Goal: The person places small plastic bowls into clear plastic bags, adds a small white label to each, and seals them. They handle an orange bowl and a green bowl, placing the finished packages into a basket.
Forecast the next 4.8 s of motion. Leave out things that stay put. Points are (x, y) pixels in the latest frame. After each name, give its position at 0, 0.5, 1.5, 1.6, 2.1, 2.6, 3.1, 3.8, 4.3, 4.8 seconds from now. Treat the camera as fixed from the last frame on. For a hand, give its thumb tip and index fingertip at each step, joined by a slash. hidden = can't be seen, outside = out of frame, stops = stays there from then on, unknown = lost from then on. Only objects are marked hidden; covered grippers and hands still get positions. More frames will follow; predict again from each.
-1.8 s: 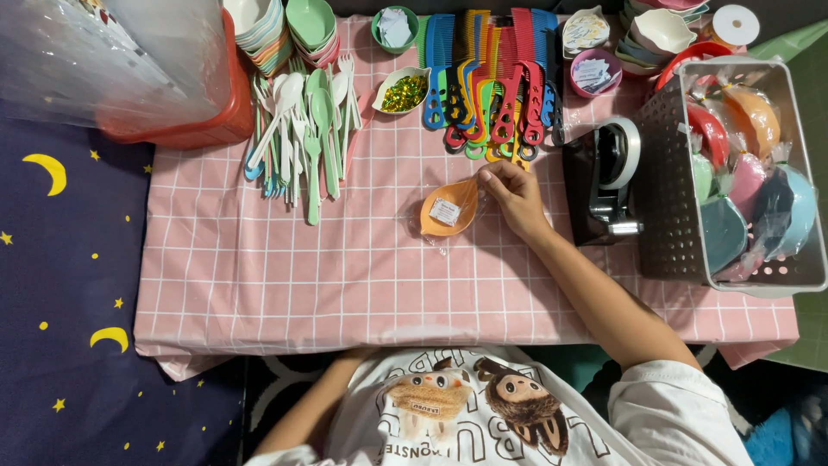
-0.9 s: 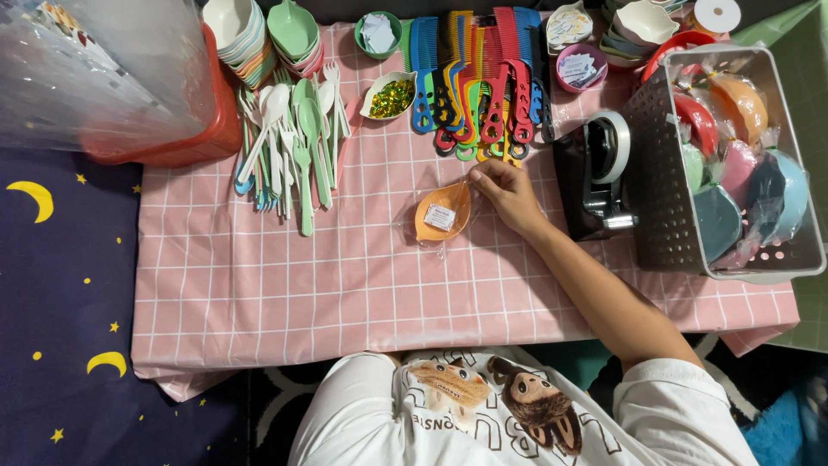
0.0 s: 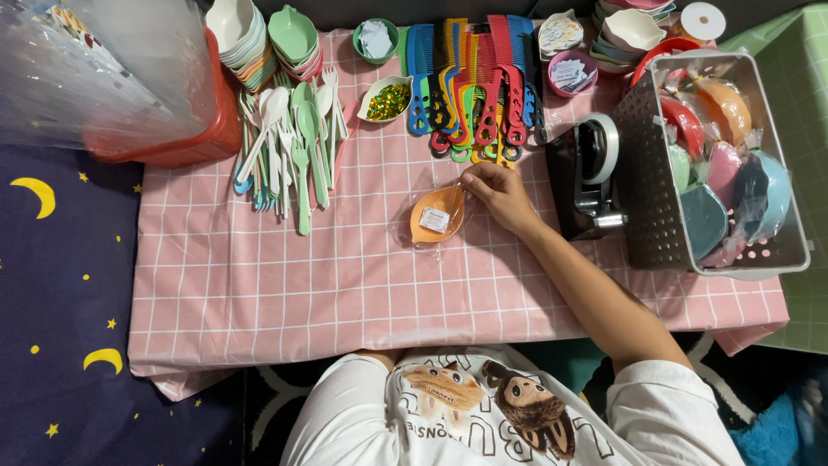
orange leaf-shaped bowl in labeled clear bag: (437, 215) (435, 218) (440, 223) (443, 223) (447, 216) (448, 199) (450, 199) (454, 204) (463, 219) (460, 225)
left hand: (366, 395)/(372, 386) (383, 370)/(388, 367) (417, 195)/(417, 164) (433, 192)/(436, 164) (444, 186)/(454, 178) (435, 175)/(445, 164) (424, 170)/(433, 151) (454, 172)/(457, 167) (464, 183)/(459, 178) (462, 181)/(460, 178)
right hand: (464, 175)/(461, 179) (459, 178)/(456, 183) (462, 182)/(459, 195) (466, 182)/(462, 194) (488, 162)/(492, 176) (457, 181)/(452, 172) (462, 179)/(456, 172) (472, 167)/(458, 165) (475, 167)/(462, 178) (470, 177)/(460, 191)

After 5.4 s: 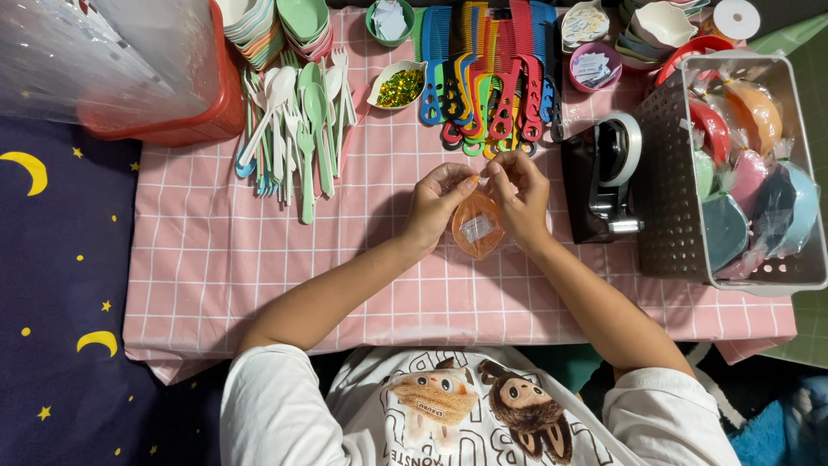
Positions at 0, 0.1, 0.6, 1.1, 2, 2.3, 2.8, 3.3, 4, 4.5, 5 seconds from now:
left hand: (478, 178)/(477, 171) (477, 177)/(476, 171) (472, 170)/(467, 174) (469, 168)/(464, 172) (473, 170)/(472, 171) (469, 167)/(471, 167) (473, 169)/(464, 155) (478, 174)/(465, 157) (477, 176)/(474, 181) (482, 181)/(479, 181) (475, 180)/(472, 169)
right hand: (494, 163)/(487, 167) (491, 167)/(482, 167) (479, 178)/(469, 183) (473, 186)/(465, 181) (481, 179)/(471, 184) (482, 179)/(472, 183) (472, 190)/(469, 189) (481, 191)/(478, 190) (486, 184)/(482, 188) (487, 181)/(490, 199) (480, 195)/(482, 197)

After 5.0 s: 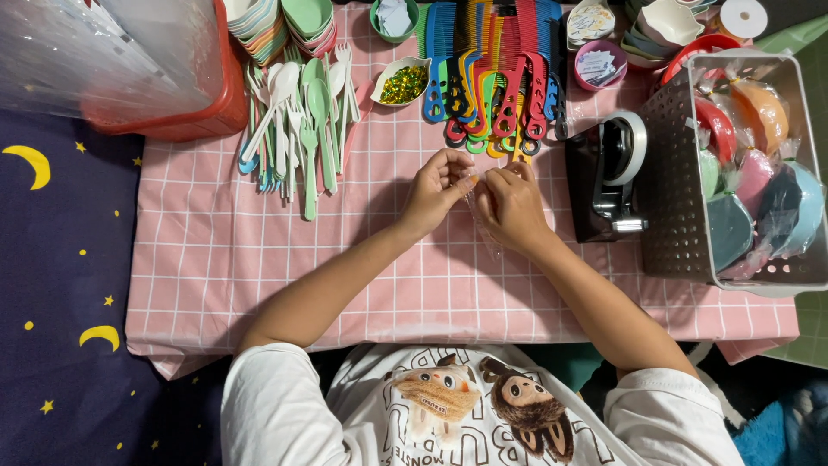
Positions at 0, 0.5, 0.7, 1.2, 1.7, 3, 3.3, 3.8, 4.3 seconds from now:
orange leaf-shaped bowl in labeled clear bag: (486, 220) (485, 221) (484, 213) (483, 231) (483, 235) (467, 233) (467, 234) (466, 230) (456, 230)
gold twist tie: hidden hidden hidden hidden hidden hidden (433, 77) (466, 118) (473, 187)
left hand: (476, 175)/(474, 164) (475, 177)/(467, 160) (491, 187)/(487, 165) (487, 207)/(484, 204) (491, 202)/(492, 200) (464, 203)/(478, 204) (465, 203)/(480, 205) (469, 194)/(480, 196) (470, 209)/(476, 199)
right hand: (481, 190)/(483, 192) (476, 195)/(477, 196) (487, 176)/(478, 183) (483, 185)/(469, 196) (481, 181)/(474, 190) (442, 85)/(433, 86) (440, 78)/(438, 74) (462, 126)/(468, 115) (470, 191)/(473, 183)

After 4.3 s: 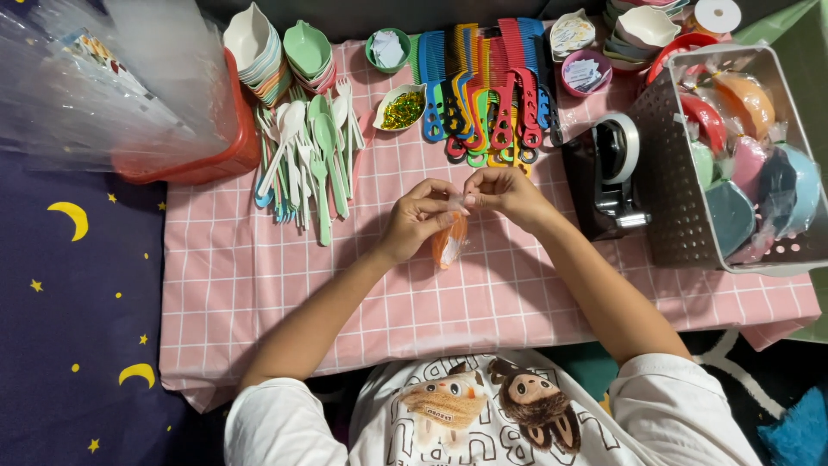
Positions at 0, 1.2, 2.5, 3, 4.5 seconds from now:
orange leaf-shaped bowl in labeled clear bag: (449, 238) (479, 203) (475, 213) (461, 201) (460, 188)
gold twist tie: (463, 197) (489, 169) (474, 174) (464, 171) (472, 178)
left hand: (460, 218)/(465, 208) (488, 183)/(492, 174) (473, 177)/(470, 167) (469, 174)/(456, 152) (466, 173)/(466, 174)
right hand: (461, 201)/(462, 194) (488, 166)/(495, 159) (478, 176)/(483, 173) (475, 178)/(471, 175) (466, 184)/(474, 178)

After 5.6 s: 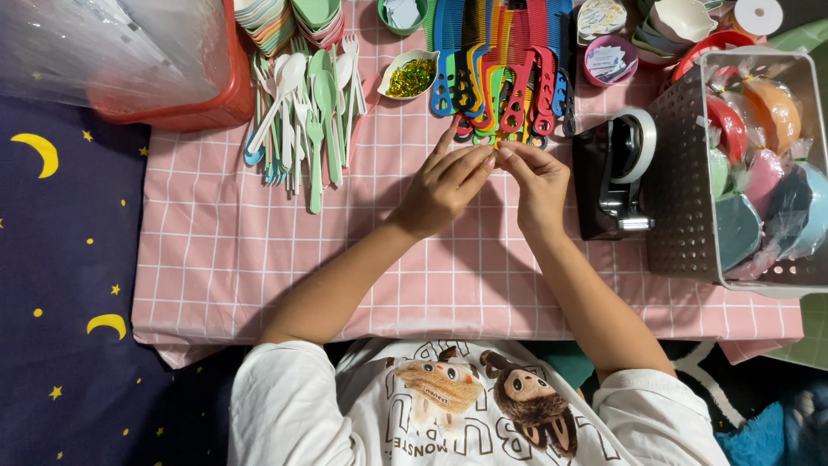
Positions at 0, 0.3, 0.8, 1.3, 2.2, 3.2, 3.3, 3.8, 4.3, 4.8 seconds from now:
orange leaf-shaped bowl in labeled clear bag: hidden hidden (481, 209) (485, 208) (617, 177) (789, 101) (787, 100) (786, 89) (784, 74) (784, 74)
gold twist tie: (497, 149) (497, 152) (496, 166) (497, 164) hidden hidden hidden hidden hidden hidden
left hand: (489, 165)/(495, 159) (488, 166)/(497, 160) (497, 178)/(500, 168) (493, 181)/(501, 171) (470, 153)/(473, 154) (483, 170)/(485, 173) (482, 170)/(484, 172) (481, 172)/(485, 169) (436, 184)/(435, 166) (334, 76)/(341, 66)
right hand: (501, 150)/(504, 140) (499, 151)/(508, 142) (490, 159)/(501, 154) (499, 152)/(504, 152) (642, 144)/(651, 129) (793, 48)/(795, 42) (781, 61)/(784, 54) (749, 25)/(788, 3) (487, 149)/(482, 141) (449, 165)/(446, 163)

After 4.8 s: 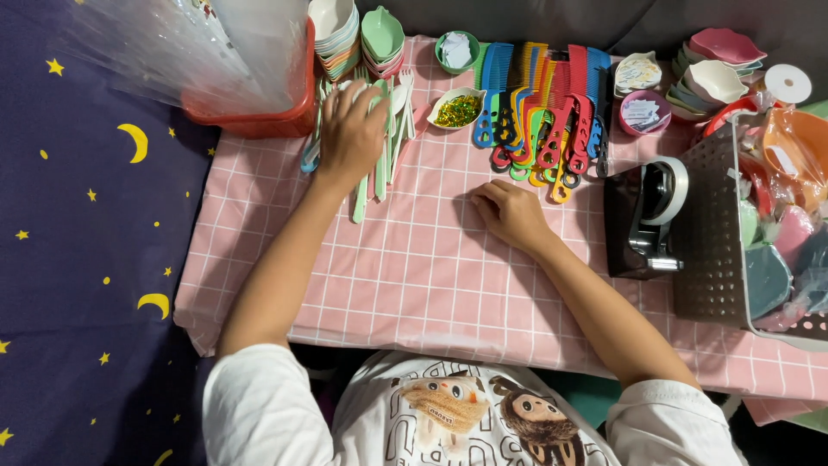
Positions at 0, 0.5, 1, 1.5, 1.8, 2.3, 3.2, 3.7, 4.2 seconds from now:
green leaf-shaped bowl: (382, 32) (385, 23) (480, 135) (485, 211) (480, 217) (479, 218) (508, 201) (510, 189) (510, 189)
clear plastic bag: hidden hidden hidden hidden hidden hidden (461, 234) (463, 260) (477, 233)
left hand: (381, 110)/(388, 103) (375, 53)/(383, 54) (451, 166)/(453, 166) (429, 178)/(433, 170) (262, 51)/(264, 25) unknown
right hand: (475, 200)/(473, 197) (475, 195)/(472, 193) (514, 177)/(493, 162) (493, 183)/(486, 177) (488, 191)/(482, 191) (486, 192)/(482, 191) (525, 187)/(528, 170) (484, 214)/(483, 202) (488, 209)/(489, 192)

